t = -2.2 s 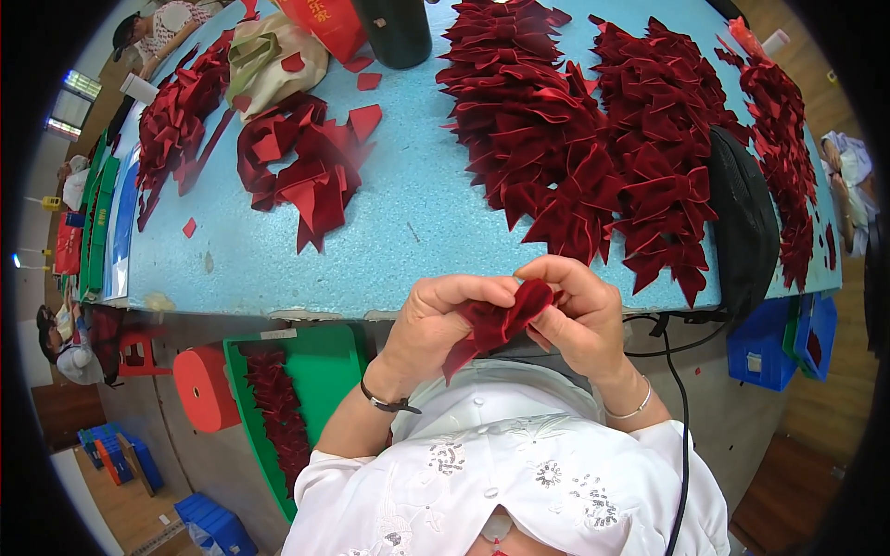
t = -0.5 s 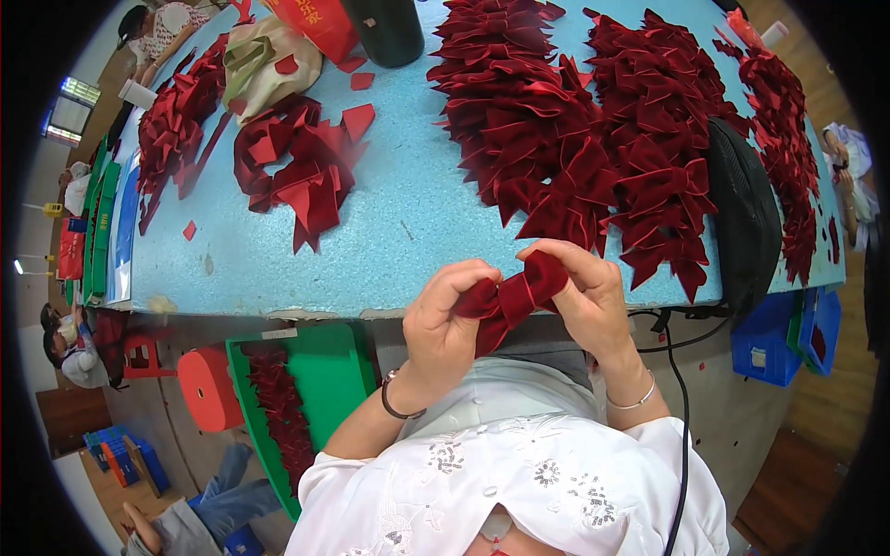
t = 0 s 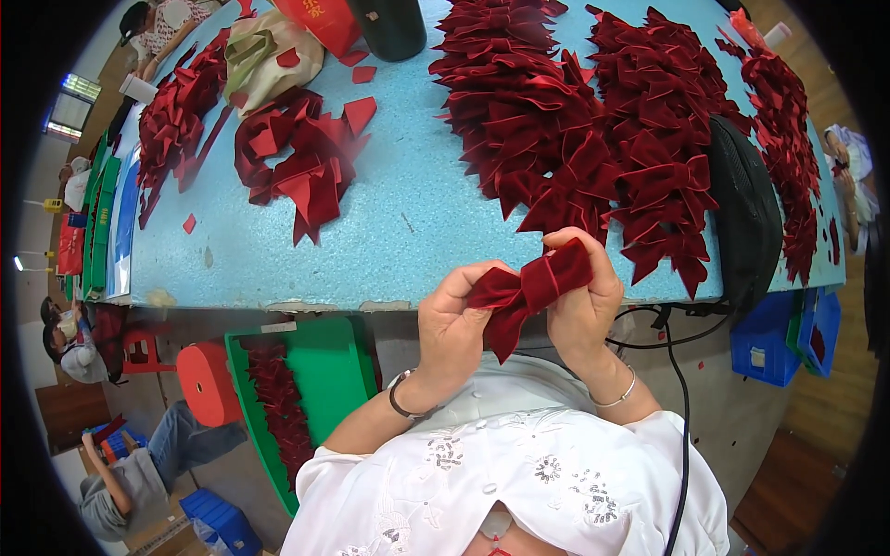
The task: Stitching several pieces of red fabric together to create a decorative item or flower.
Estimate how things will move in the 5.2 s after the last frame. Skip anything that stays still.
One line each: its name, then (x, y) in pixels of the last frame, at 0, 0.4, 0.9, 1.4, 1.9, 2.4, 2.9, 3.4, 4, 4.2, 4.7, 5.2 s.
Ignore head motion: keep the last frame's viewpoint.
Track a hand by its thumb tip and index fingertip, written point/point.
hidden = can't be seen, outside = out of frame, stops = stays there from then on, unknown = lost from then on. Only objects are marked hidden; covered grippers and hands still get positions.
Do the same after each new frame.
red velvet ribbon bow: (531, 285) (535, 283) (524, 289) (518, 286) (502, 275) (510, 287) (508, 296) (503, 290) (515, 299) (516, 302) (513, 282) (510, 282)
left hand: (496, 288)/(506, 275) (493, 281)/(504, 265) (490, 280)/(505, 273) (489, 292)/(487, 282) (477, 275)/(474, 263) (486, 268)/(511, 260) (484, 278)/(507, 286) (475, 272)/(501, 273) (493, 286)/(509, 283) (498, 291)/(504, 285) (476, 282)/(472, 271) (479, 280)/(474, 264)
right hand: (564, 253)/(550, 236) (566, 254)/(552, 237) (564, 272)/(557, 245) (557, 264)/(558, 219) (546, 255)/(534, 217) (534, 249)/(523, 229) (550, 265)/(530, 239) (544, 254)/(537, 232) (546, 254)/(539, 234) (535, 260)/(523, 245) (557, 247)/(551, 229) (540, 245)/(536, 237)

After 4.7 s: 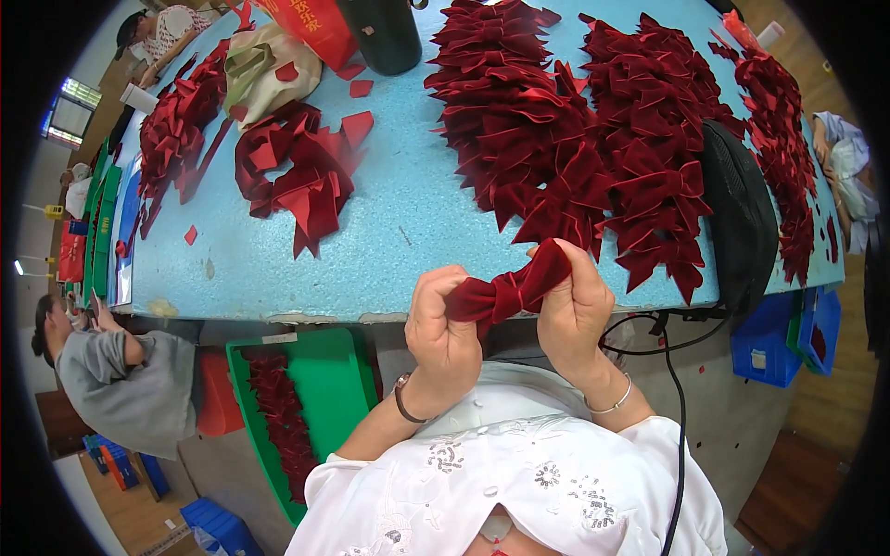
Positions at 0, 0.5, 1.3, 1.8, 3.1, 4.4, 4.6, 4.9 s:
red velvet ribbon bow: (508, 293) (505, 293) (509, 290) (507, 299) (508, 287) (493, 342) (495, 326) (497, 303)
left hand: (472, 293)/(468, 283) (475, 292)/(469, 276) (469, 294)/(467, 293) (472, 315)/(471, 321) (451, 276)/(470, 280) (470, 294)/(468, 283) (487, 297)/(485, 274) (440, 286)/(434, 232)
right hand: (551, 258)/(545, 240) (534, 256)/(530, 248) (547, 245)/(532, 267) (537, 246)/(523, 270) (561, 253)/(543, 255) (555, 287)/(540, 278) (510, 303)/(504, 298) (524, 269)/(520, 265)

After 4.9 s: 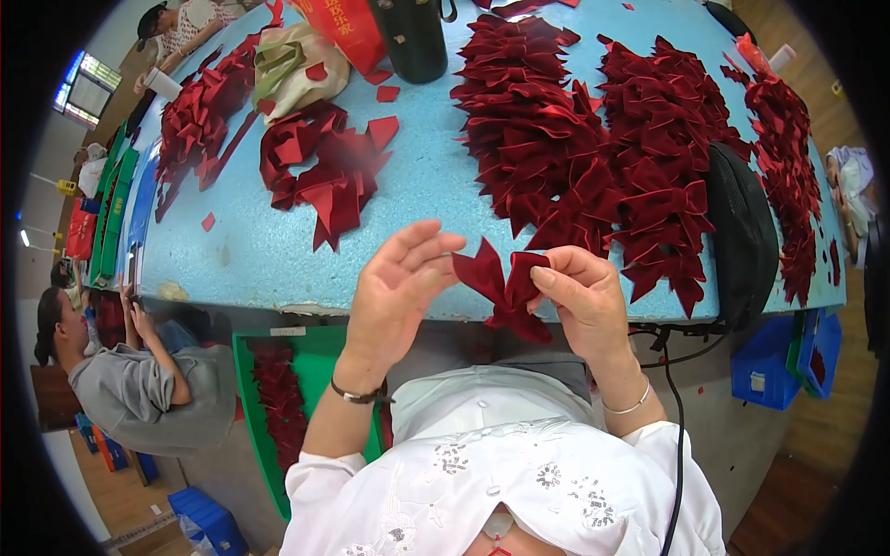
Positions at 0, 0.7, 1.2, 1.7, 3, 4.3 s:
red velvet ribbon bow: (509, 303) (491, 302) (489, 316) (494, 319) (497, 291) (483, 327)
left hand: (456, 283)/(453, 232) (497, 312)/(503, 299) (491, 314)/(505, 304) (496, 312)/(507, 305) (497, 312)/(491, 284) (468, 327)/(472, 329)
right hand: (536, 271)/(532, 268) (541, 264)/(553, 248) (514, 297)/(531, 262) (521, 294)/(531, 267) (531, 290)/(531, 268) (524, 313)/(522, 317)

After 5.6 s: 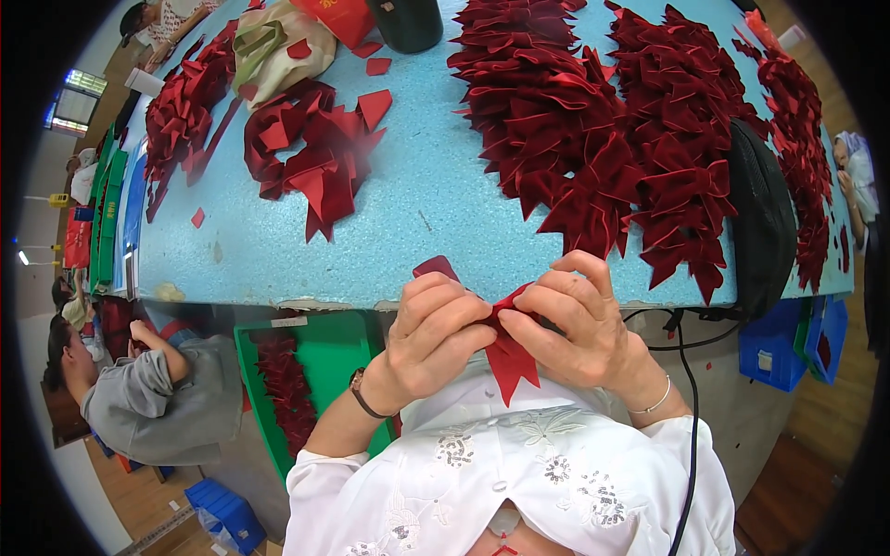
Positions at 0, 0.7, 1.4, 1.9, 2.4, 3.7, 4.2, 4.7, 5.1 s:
red velvet ribbon bow: (498, 324) (500, 321) (497, 313) (493, 326) (489, 333) (495, 332) (499, 336) (501, 342) (488, 332)
left hand: (475, 325)/(486, 328) (483, 334)/(488, 324) (481, 324)/(491, 311) (481, 336)/(494, 334) (483, 344)/(487, 346) (493, 349)/(499, 345) (494, 352)/(501, 350) (487, 353)/(494, 352) (487, 345)/(478, 328)
right hand: (529, 320)/(519, 315) (518, 319)/(521, 308) (527, 337)/(523, 322) (532, 326)/(534, 312) (529, 340)/(544, 324) (518, 333)/(526, 319) (518, 333)/(517, 323) (524, 316)/(515, 297) (517, 319)/(508, 303)

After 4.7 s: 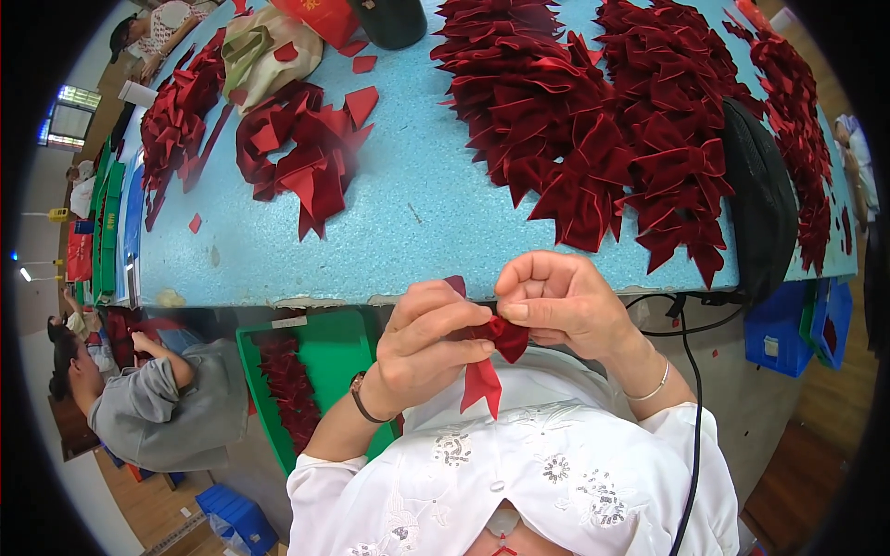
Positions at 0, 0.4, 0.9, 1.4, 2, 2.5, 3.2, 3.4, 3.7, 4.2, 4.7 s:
red velvet ribbon bow: (495, 332) (480, 322) (472, 318) (456, 314) (468, 321) (473, 320) (481, 323) (482, 322) (474, 313) stops
left hand: (482, 344)/(488, 342) (480, 336)/(469, 318) (472, 306)/(476, 291) (453, 292)/(459, 289) (462, 296)/(473, 294) (470, 294)/(485, 288) (488, 317)/(494, 297) (490, 318)/(490, 297) (483, 310)/(478, 283) (492, 322)/(492, 296) (490, 312)/(488, 293)
right hand: (517, 305)/(507, 286) (510, 308)/(501, 292) (509, 298)/(509, 300) (519, 286)/(520, 296) (498, 307)/(492, 306) (499, 306)/(496, 308) (504, 277)/(510, 280) (506, 269)/(509, 276) (527, 245)/(523, 251) (517, 260)/(510, 272) (518, 280)/(521, 285)

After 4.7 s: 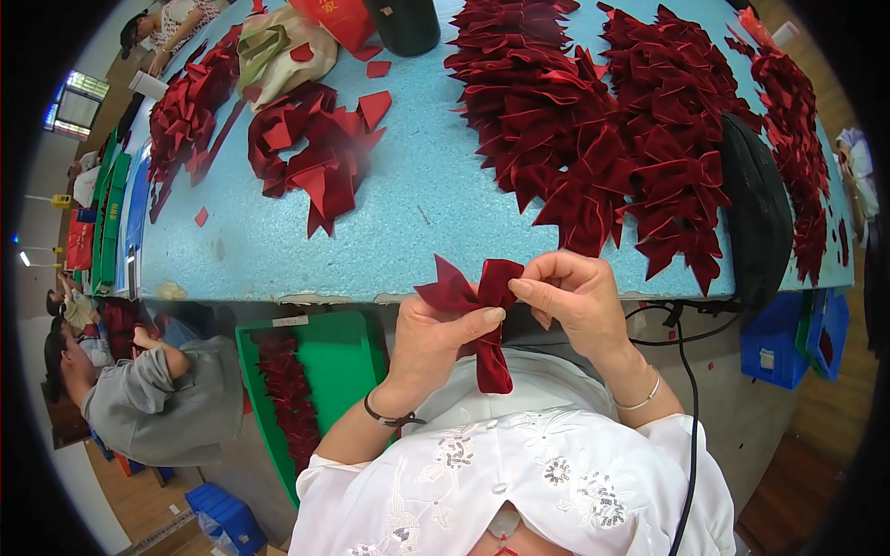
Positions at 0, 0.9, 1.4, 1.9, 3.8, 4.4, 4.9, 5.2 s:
red velvet ribbon bow: (485, 316) (488, 317) (485, 317) (487, 322) (496, 293) stops
left hand: (494, 313)/(492, 295) (503, 315)/(501, 305) (502, 313)/(500, 304) (512, 325)/(510, 312) (513, 315)/(514, 295) (500, 290)/(503, 302) (497, 283)/(496, 297) (504, 290)/(506, 288)
right hand: (522, 282)/(525, 288) (509, 280)/(514, 273) (508, 289)/(512, 278) (515, 282)/(520, 268) (544, 290)/(540, 275) (533, 288)/(528, 278) (527, 267)/(526, 258) (522, 279)/(522, 276)

